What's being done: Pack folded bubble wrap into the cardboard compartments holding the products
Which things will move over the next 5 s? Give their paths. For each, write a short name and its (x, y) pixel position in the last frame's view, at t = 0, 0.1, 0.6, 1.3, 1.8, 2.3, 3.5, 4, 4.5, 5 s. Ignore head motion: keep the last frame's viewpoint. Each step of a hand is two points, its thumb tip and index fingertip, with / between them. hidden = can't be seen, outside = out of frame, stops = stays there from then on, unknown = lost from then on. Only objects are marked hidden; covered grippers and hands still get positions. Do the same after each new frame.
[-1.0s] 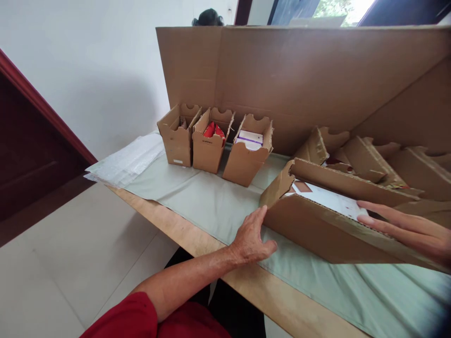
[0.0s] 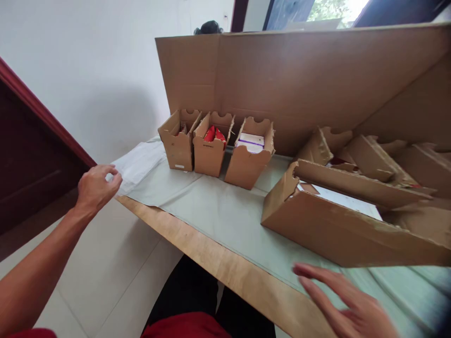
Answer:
long bubble wrap sheet: (135, 165) (143, 175) (297, 326) (294, 282) (298, 298) (284, 277) (276, 288) (284, 290) (294, 307) (286, 292)
left hand: (117, 175)/(118, 177) (135, 191)/(134, 193) (273, 322)/(281, 314) (250, 249)/(249, 251) (249, 226)/(240, 219) (260, 285)/(269, 266) (234, 257)/(242, 233) (222, 285)/(245, 285) (218, 282)/(217, 274) (225, 250)/(216, 243)

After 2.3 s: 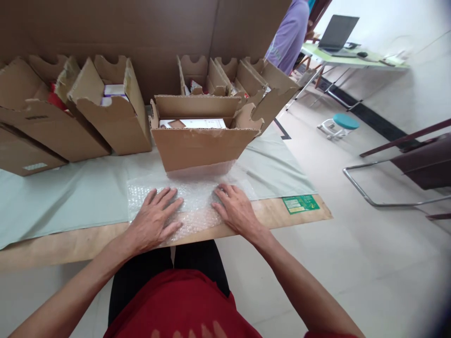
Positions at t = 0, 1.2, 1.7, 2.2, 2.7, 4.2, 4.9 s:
long bubble wrap sheet: (190, 202) (189, 213) (191, 211) (189, 220) (190, 212) (174, 211) (148, 225)
left hand: (179, 219)/(183, 201) (153, 215)/(153, 190) (148, 244)/(164, 229) (129, 250)/(132, 243) (135, 217)/(130, 216) (116, 180)/(111, 187) (119, 258)/(148, 233)
right hand: (214, 202)/(213, 195) (237, 196)/(238, 183) (244, 229)/(235, 214) (253, 227)/(251, 228) (246, 212)/(250, 198) (231, 236)/(223, 219) (170, 270)/(162, 257)

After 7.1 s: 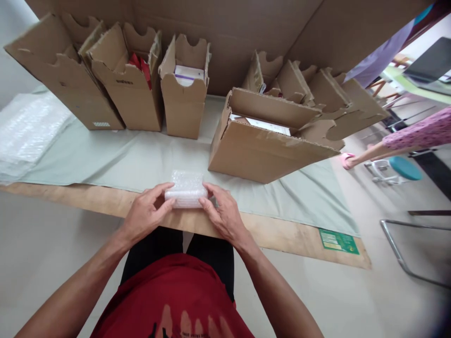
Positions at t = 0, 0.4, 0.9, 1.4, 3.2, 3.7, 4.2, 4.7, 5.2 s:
cardboard bin with white and brown carton: (268, 139) (268, 139) (268, 139) (268, 139) (264, 150) (243, 130) (219, 152) (243, 177) (244, 157)
long bubble wrap sheet: (187, 190) (183, 185) (196, 207) (246, 222) (314, 144) (370, 129) (290, 160) (255, 209) (245, 177)
left hand: (174, 198)/(175, 185) (169, 191)/(165, 183) (194, 212)/(194, 201) (236, 218)/(248, 200) (245, 151)/(226, 120) (206, 153)/(187, 91) (179, 159)/(169, 113) (197, 162)/(186, 141) (222, 199)/(218, 165)
right hand: (201, 199)/(198, 187) (196, 196)/(190, 186) (211, 225)/(209, 206) (272, 217)/(264, 210) (302, 167)/(311, 139) unknown

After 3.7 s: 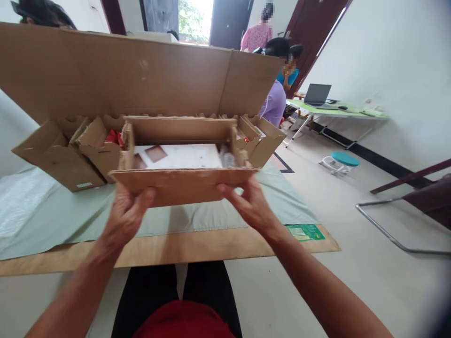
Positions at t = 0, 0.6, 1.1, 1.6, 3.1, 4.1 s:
cardboard bin with white and brown carton: (183, 167) (177, 184) (203, 197) (199, 182) (175, 139) (175, 139)
cardboard bin with white and purple packs: (151, 146) (151, 146) (151, 146) (151, 146) (151, 146) (200, 199)
long bubble wrap sheet: (227, 158) (216, 178) (217, 220) (204, 197) hidden hidden
left hand: (156, 186)/(141, 155) (145, 195)/(136, 166) (163, 195)/(155, 181) (192, 220)/(183, 193) (176, 188)/(178, 191) (148, 216)/(140, 195)

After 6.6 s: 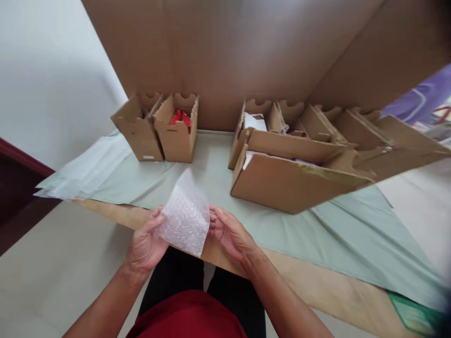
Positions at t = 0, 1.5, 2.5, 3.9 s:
square bubble wrap sheet: (186, 215) (235, 250) (234, 247) (244, 243)
left hand: (164, 213)/(164, 212) (231, 209)/(231, 207) (232, 246)/(236, 223) (215, 224)/(214, 220)
right hand: (214, 210)/(201, 210) outside/(224, 303) (250, 253)/(251, 231) (277, 249)/(276, 246)

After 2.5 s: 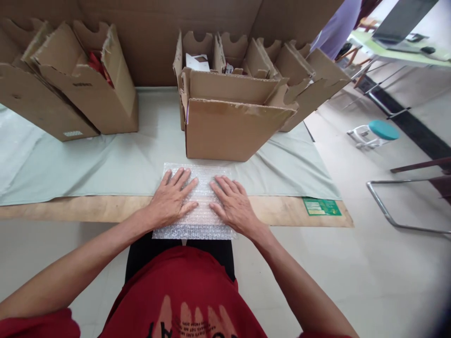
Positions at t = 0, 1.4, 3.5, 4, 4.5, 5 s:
cardboard bin with white and purple packs: (233, 117) (233, 117) (233, 117) (236, 132) (209, 89) (192, 115)
square bubble wrap sheet: (197, 201) (206, 195) (242, 93) (235, 116) (206, 71) (188, 98)
left hand: (194, 201)/(196, 180) (175, 187)/(175, 184) (206, 66)/(199, 68) (200, 143)/(189, 116) (162, 130)/(136, 94) (151, 148)/(126, 111)
right hand: (210, 201)/(210, 184) (232, 191)/(232, 189) (331, 72)/(318, 82) (264, 142)/(270, 126) (265, 133)/(274, 111) (244, 145)/(254, 119)

